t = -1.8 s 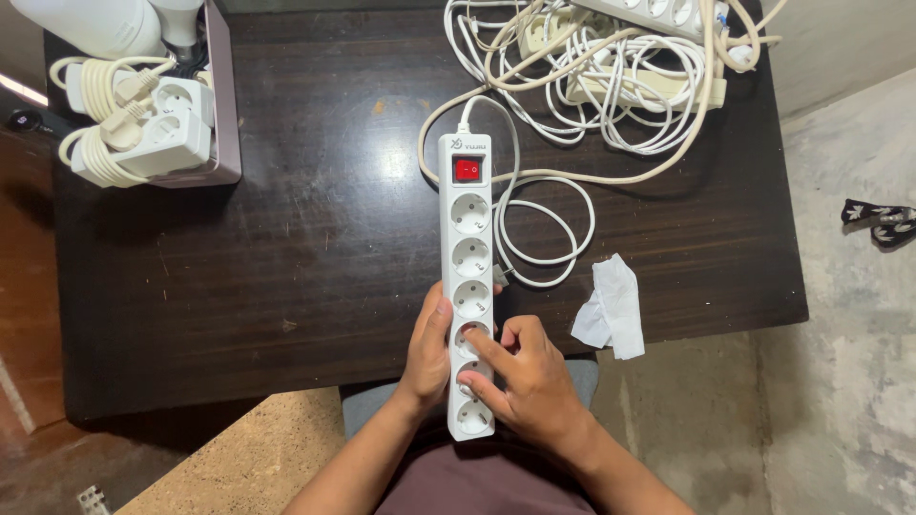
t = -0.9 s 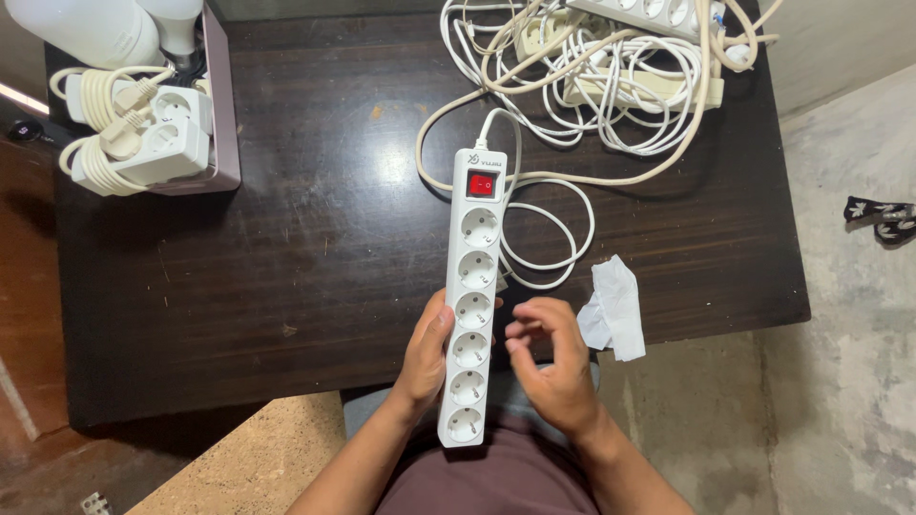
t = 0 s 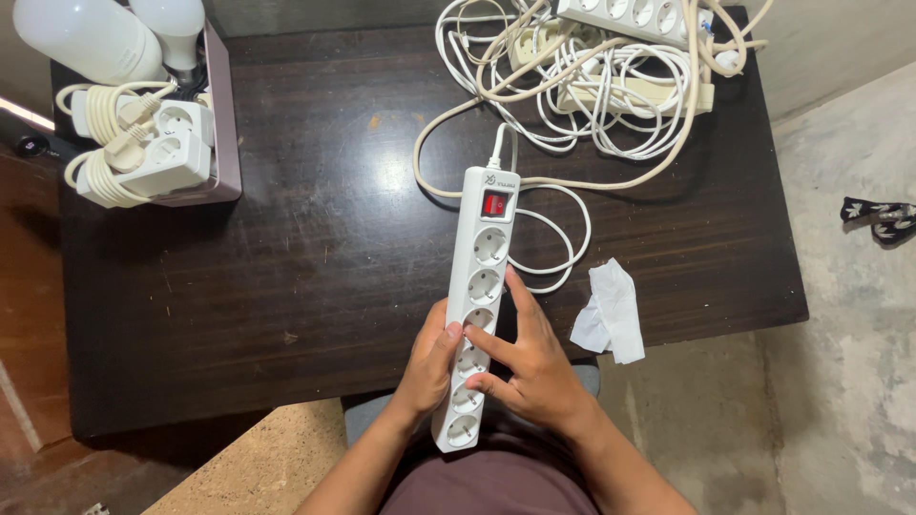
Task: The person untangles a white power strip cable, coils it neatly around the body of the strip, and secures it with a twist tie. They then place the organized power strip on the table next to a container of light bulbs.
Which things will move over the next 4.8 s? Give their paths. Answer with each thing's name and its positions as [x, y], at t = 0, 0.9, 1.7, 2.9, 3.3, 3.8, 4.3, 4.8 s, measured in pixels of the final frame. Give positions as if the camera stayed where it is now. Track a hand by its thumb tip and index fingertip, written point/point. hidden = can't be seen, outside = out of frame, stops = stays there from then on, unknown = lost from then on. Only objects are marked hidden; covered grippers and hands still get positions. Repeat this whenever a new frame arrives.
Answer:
white six-socket power strip with red switch and cable: [477, 308] [478, 314] [451, 308] [464, 312] [451, 306] stops
white tissue wipe: [610, 310] [610, 310] [610, 310] [506, 290] [527, 333] [571, 314] [552, 313] [567, 320]
left hand: [453, 324]/[474, 302] [454, 330]/[469, 302] [428, 318]/[449, 295] [442, 320]/[462, 300] [430, 312]/[454, 299] [426, 310]/[448, 294] stops
right hand: [464, 382]/[467, 331] [473, 347]/[484, 295] [544, 301]/[544, 272] [469, 350]/[462, 325] [557, 306]/[541, 295] [609, 281]/[611, 273] [560, 308]/[565, 276] [521, 346]/[530, 302]

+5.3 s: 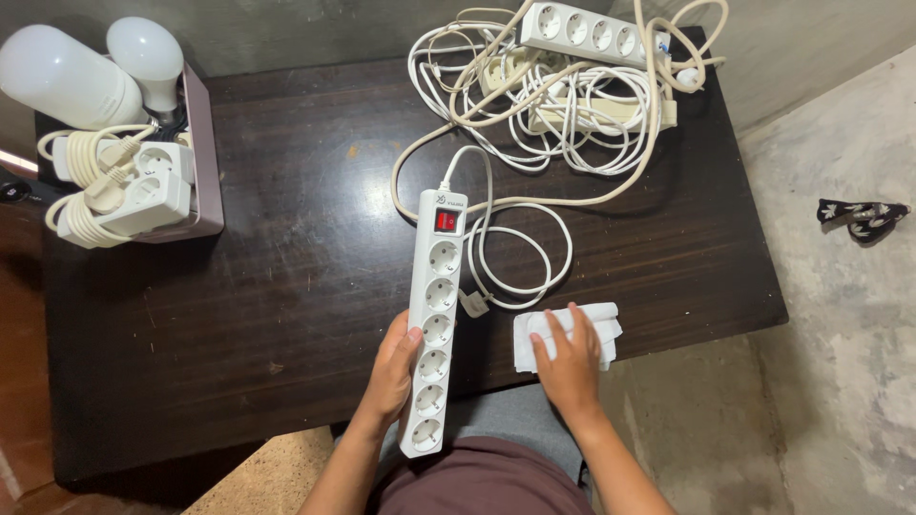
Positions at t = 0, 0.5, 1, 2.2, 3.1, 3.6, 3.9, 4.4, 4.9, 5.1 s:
white six-socket power strip with red switch and cable: [434, 322] [430, 321] [426, 324] [429, 377] [432, 391] [428, 394] [423, 390] [406, 402] [407, 403] [397, 391]
white tissue wipe: [567, 335] [557, 320] [583, 310] [601, 316] stops
left hand: [415, 327]/[437, 311] [412, 328]/[432, 309] [407, 328]/[430, 315] [453, 351]/[449, 330] [466, 322]/[444, 328] [460, 320]/[455, 325] [447, 332]/[444, 327] [436, 380]/[454, 353] [422, 420]/[432, 336] [411, 370]/[438, 307]
right hand: [533, 338]/[549, 314] [518, 335]/[525, 309] [544, 322]/[554, 302] [462, 324]/[463, 281] [480, 324]/[478, 275] [476, 322]/[475, 275] [482, 328]/[466, 286] [510, 304]/[518, 269] [483, 312]/[469, 290] [493, 311]/[477, 289]

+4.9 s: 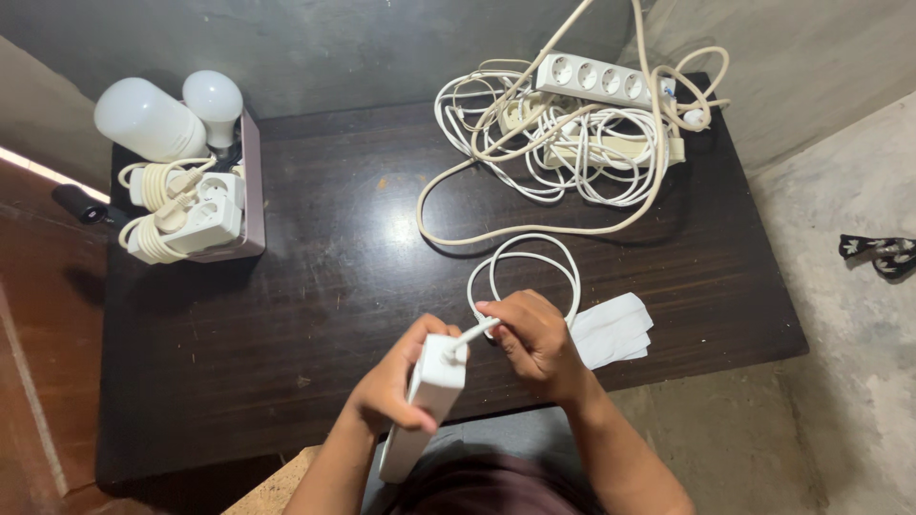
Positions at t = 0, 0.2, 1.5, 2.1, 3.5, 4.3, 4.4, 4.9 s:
white six-socket power strip with red switch and cable: [419, 411] [411, 399] [423, 388] [417, 403] [422, 414] stops
left hand: [433, 427]/[444, 351] [424, 378]/[451, 325] [434, 354]/[440, 314] [450, 336]/[457, 323] [452, 355]/[462, 328] [438, 356]/[460, 326] [439, 361]/[455, 320] [459, 378]/[437, 315]
right hand: [491, 327]/[479, 307] [501, 327]/[486, 306] [474, 357]/[450, 336] [488, 339]/[485, 309] [456, 361]/[466, 313] [508, 344]/[474, 314] [497, 343]/[468, 326] [480, 343]/[472, 332]

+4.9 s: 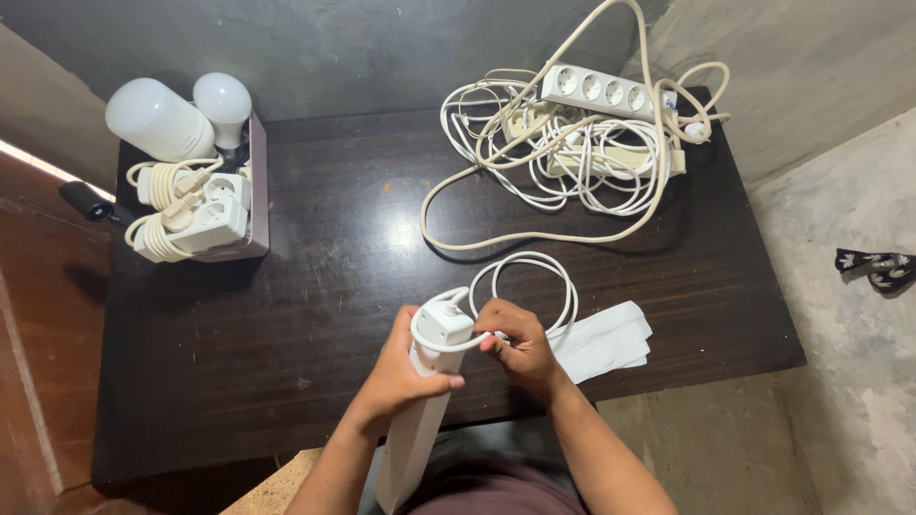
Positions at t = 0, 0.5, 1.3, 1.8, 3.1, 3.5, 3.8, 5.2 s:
white six-socket power strip with red switch and cable: [419, 415] [431, 383] [450, 354] [461, 383] [399, 288] [409, 372] [412, 394] [423, 411]
left hand: [459, 381]/[438, 319] [440, 360]/[439, 304] [454, 367]/[444, 308] [459, 392]/[435, 326] [483, 378]/[484, 348] [486, 388]/[467, 322] [487, 379]/[470, 322] [475, 360]/[440, 303]
right hand: [482, 346]/[474, 335] [476, 341]/[474, 326] [440, 384]/[458, 290] [474, 417]/[438, 346] [500, 373]/[496, 307] [490, 384]/[478, 318] [480, 400]/[477, 311] [494, 358]/[497, 348]

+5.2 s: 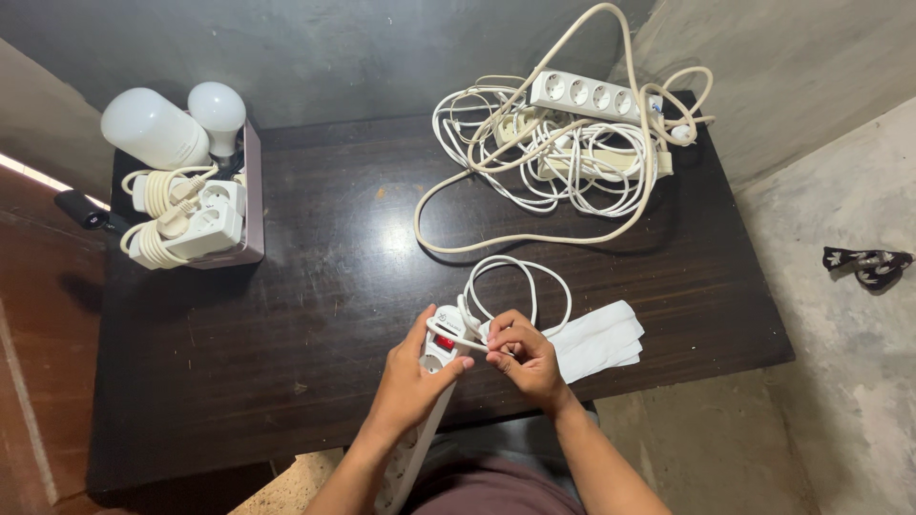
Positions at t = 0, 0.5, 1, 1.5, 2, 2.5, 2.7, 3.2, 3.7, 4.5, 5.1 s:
white six-socket power strip with red switch and cable: [419, 413] [424, 414] [423, 404] [447, 371] [519, 386] [518, 388] [517, 388] [509, 390] [469, 353] [462, 287] [493, 255]
left hand: [470, 361]/[434, 305] [460, 362]/[449, 319] [442, 346]/[449, 308] [414, 342]/[433, 279] [452, 322]/[461, 308] [442, 329]/[449, 311] [438, 341]/[452, 308] [435, 342]/[439, 338] [487, 367]/[458, 320] [488, 380]/[501, 365] [473, 400]/[500, 361]
right hand: [489, 359]/[491, 349] [489, 356]/[491, 346] [472, 357]/[481, 333] [443, 378]/[470, 287] [527, 364]/[488, 308] [522, 339]/[491, 302] [516, 339]/[488, 301] [502, 349]/[483, 306] [480, 371]/[479, 317] [535, 345]/[499, 320] [524, 336]/[511, 299]

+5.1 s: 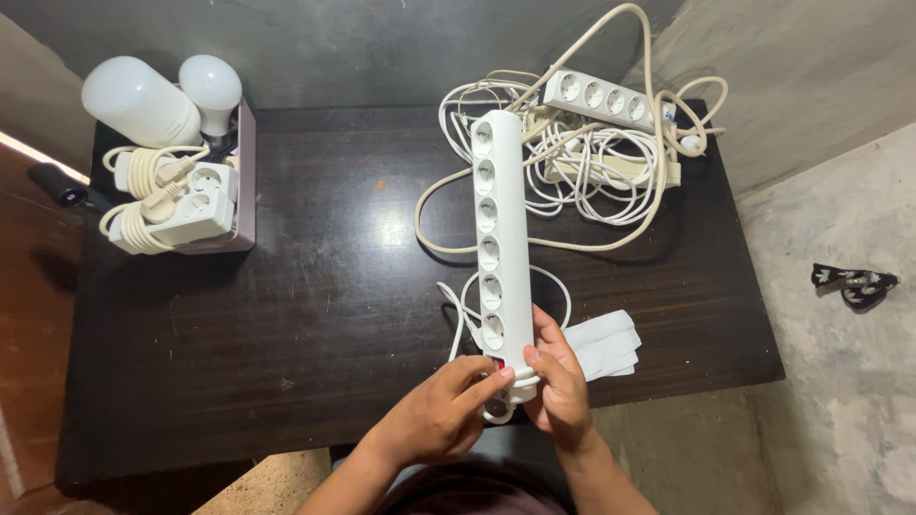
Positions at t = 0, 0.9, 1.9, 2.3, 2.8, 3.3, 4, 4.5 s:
white six-socket power strip with red switch and cable: [502, 262] [416, 354] [407, 418] [404, 424] [408, 413] [419, 402] [442, 382] [471, 380]
left hand: [476, 410]/[509, 373] [490, 432]/[490, 365] [427, 344]/[433, 341] [408, 332]/[449, 347] [404, 317]/[447, 328] [411, 313]/[448, 313] [433, 337]/[445, 284] [439, 337]/[428, 289]
right hand: [530, 346]/[517, 306] [515, 345]/[468, 366] [477, 372]/[475, 369] [468, 378]/[476, 369] [474, 341]/[470, 338] [476, 322]/[477, 321] [431, 381]/[438, 317] [452, 375]/[453, 290]

